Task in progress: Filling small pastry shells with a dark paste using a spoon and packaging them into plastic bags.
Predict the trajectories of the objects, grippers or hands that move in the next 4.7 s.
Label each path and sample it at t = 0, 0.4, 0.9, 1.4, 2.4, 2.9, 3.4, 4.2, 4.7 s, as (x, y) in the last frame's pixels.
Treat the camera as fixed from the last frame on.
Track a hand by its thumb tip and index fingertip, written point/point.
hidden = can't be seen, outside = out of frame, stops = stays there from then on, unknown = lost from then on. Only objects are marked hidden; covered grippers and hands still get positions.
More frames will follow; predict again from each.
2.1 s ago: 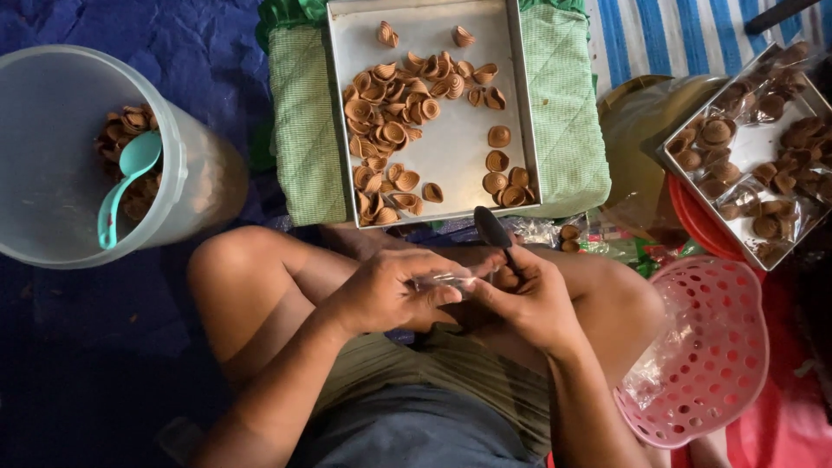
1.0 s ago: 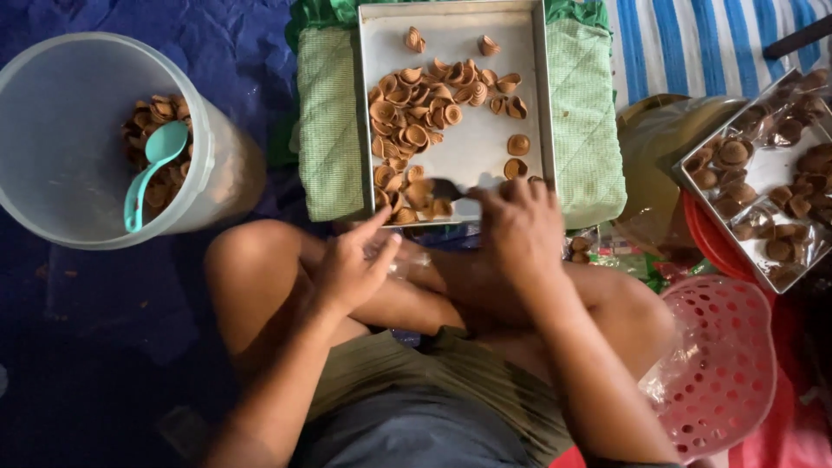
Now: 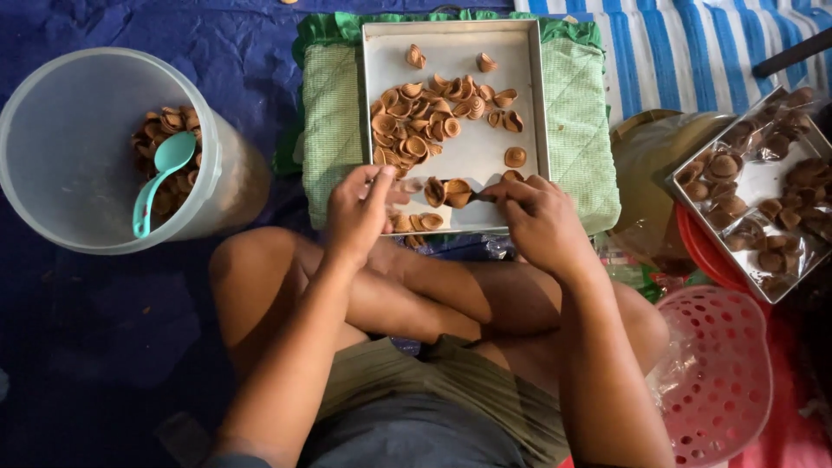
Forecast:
metal spoon: (478, 196) (466, 190) (457, 160) (543, 113) (476, 163) (471, 182) (469, 162) (476, 208) (474, 211)
small clear plastic bag: (398, 195) (416, 201) (417, 187) (364, 191) (395, 177) (425, 196) (426, 187) (382, 175) (430, 164)
left hand: (394, 171)/(397, 175) (423, 165)/(420, 178) (406, 144)/(424, 162) (345, 167)/(362, 174) (377, 147)/(388, 151) (425, 158)/(430, 172) (411, 138)/(432, 157) (355, 145)/(373, 160) (418, 136)/(426, 149)
right hand: (506, 201)/(486, 196) (486, 187)/(479, 192) (489, 164)/(467, 157) (552, 126)/(547, 116) (496, 171)/(484, 165) (491, 179)/(480, 183) (489, 161)/(481, 162) (484, 210)/(490, 203) (482, 225)/(473, 207)

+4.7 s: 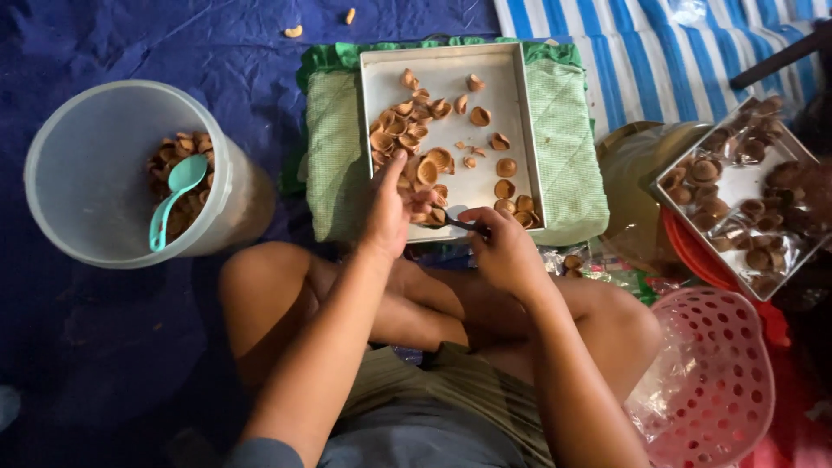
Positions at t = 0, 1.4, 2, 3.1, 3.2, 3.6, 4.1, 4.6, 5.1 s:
metal spoon: (462, 225) (465, 248) (465, 248) (504, 237) (498, 239) (440, 240) (466, 213) (446, 176) (587, 206)
small clear plastic bag: (419, 182) (342, 224) (329, 229) (356, 238) (357, 239) (362, 239) (375, 229) (402, 211) (413, 213)
left hand: (405, 156)/(414, 169) (318, 207)/(340, 210) (306, 210)/(331, 211) (331, 218)/(356, 213) (332, 219)/(357, 214) (338, 219)/(362, 216) (347, 214)/(375, 209) (373, 200)/(402, 206) (401, 209)/(418, 196)
right hand: (470, 238)/(461, 221) (687, 339)/(680, 318) (467, 299)/(489, 249) (552, 249)/(532, 238) (550, 250)/(528, 245) (483, 246)/(466, 239) (535, 213)/(508, 208) (456, 182)/(443, 158) (430, 207)/(437, 205)

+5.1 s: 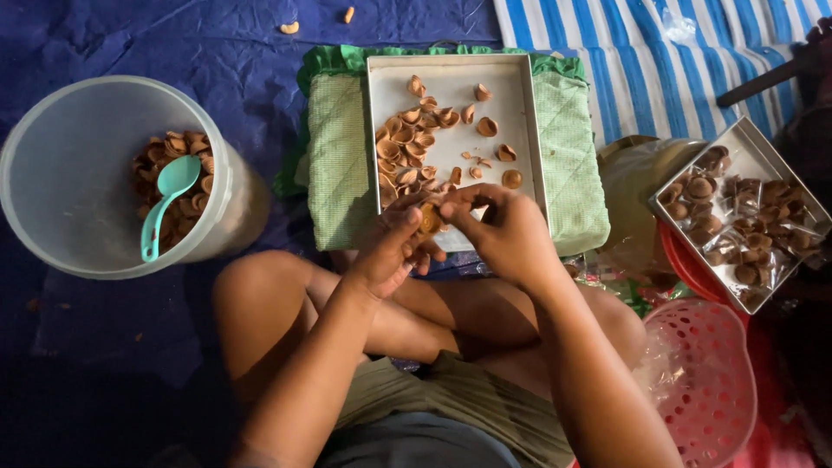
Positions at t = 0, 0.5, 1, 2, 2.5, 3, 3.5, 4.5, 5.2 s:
metal spoon: (607, 215) (699, 238) (767, 255) hidden hidden hidden hidden hidden hidden
small clear plastic bag: (426, 216) (451, 207) (762, 177) hidden hidden hidden hidden hidden hidden
left hand: (415, 211)/(429, 198) (440, 210)/(428, 178) (310, 213)/(306, 189) (307, 203)/(309, 193) stops
right hand: (447, 211)/(453, 208) (488, 205)/(490, 208) (805, 163)/(808, 174) (636, 350)/(670, 350) (652, 349)/(649, 348) (650, 349)/(652, 350) (767, 350)/(774, 353) (631, 368)/(641, 367) (663, 362)/(657, 361)

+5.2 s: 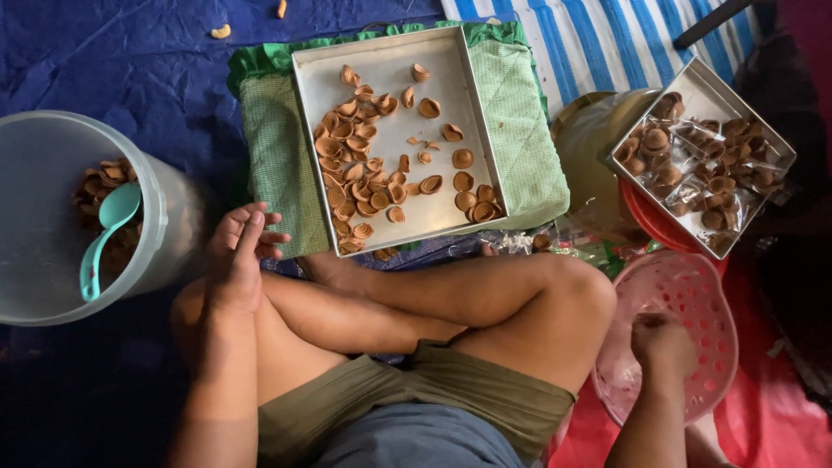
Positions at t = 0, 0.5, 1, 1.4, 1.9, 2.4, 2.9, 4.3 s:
small clear plastic bag: hidden hidden hidden hidden hidden (640, 333) (712, 325) (434, 264)
left hand: (257, 218)/(262, 207) (258, 219)/(264, 208) (258, 219)/(264, 207) (258, 219)/(263, 209) (257, 217)/(263, 207) (256, 218)/(263, 208) (259, 229)/(257, 219) (413, 273)/(414, 268)
right hand: (647, 323)/(643, 323) (671, 321)/(675, 327) (682, 325)/(688, 335) (615, 329)/(618, 324) (601, 344)/(595, 343) (648, 358)/(648, 315) (749, 319)/(806, 271) (435, 266)/(450, 237)

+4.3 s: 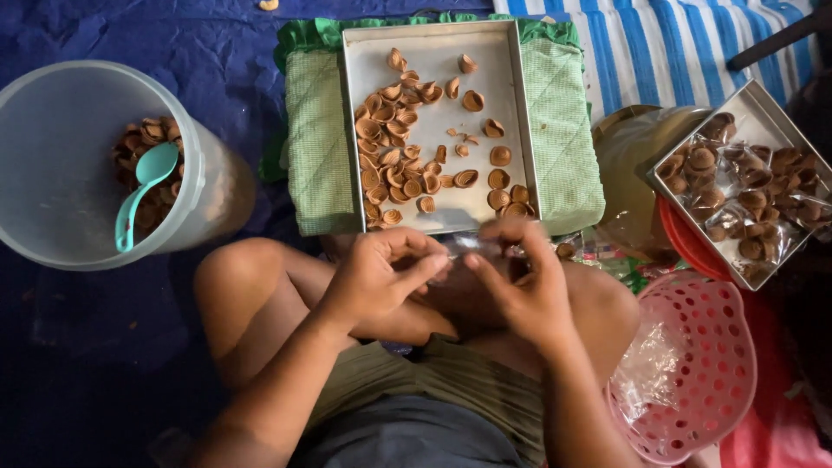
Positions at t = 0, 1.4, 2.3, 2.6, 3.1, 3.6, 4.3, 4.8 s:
metal spoon: hidden hidden hidden hidden (506, 206) (479, 211) (426, 203) (474, 187)
small clear plastic bag: (464, 257) (433, 248) (435, 272) (419, 271) (360, 254) (344, 256) (393, 270) (374, 225)
left hand: (442, 265)/(443, 260) (423, 248)/(435, 236) (435, 263)/(441, 274) (414, 242)/(423, 264) (344, 221)/(364, 234) (320, 210)/(341, 220) (386, 239)/(388, 209) (363, 199)/(370, 180)
right hand: (465, 260)/(483, 232) (448, 263)/(454, 257) (427, 273)/(435, 216) (427, 292)/(426, 209) (542, 189)/(536, 179) (514, 223)/(514, 212) (452, 221)/(438, 209) (506, 199)/(493, 189)

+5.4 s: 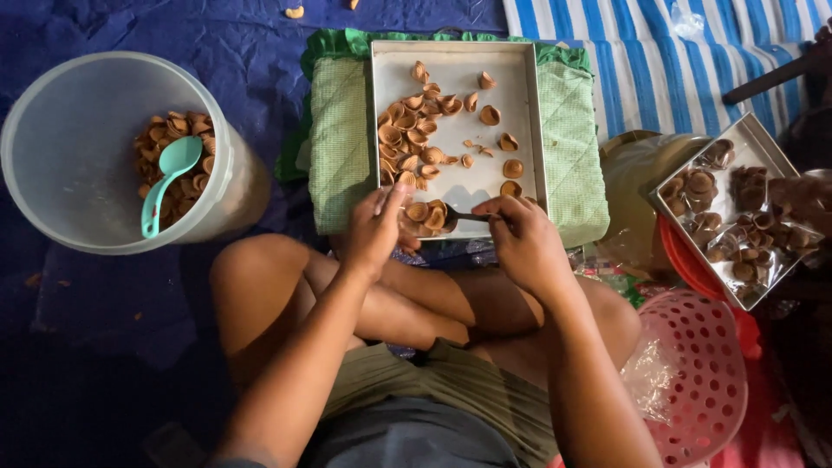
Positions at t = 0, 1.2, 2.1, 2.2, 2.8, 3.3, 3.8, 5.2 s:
metal spoon: (465, 216) (444, 198) (469, 190) (465, 185) (472, 184) (463, 190) (501, 176) (507, 178)
small clear plastic bag: (406, 224) (404, 209) (432, 215) (431, 210) (424, 202) (441, 210) (447, 202) (447, 209)
left hand: (400, 185)/(411, 188) (386, 177)/(396, 186) (426, 162)/(436, 180) (423, 159)/(432, 176) (415, 153)/(416, 167) (445, 161)/(445, 180) (421, 169)/(445, 174) (441, 172)/(446, 183)
right hand: (495, 222)/(477, 215) (462, 208)/(451, 202) (489, 193)/(474, 190) (490, 190)/(469, 184) (491, 202)/(496, 184) (469, 194)/(469, 191) (467, 196)/(469, 197) (473, 195)/(482, 190)

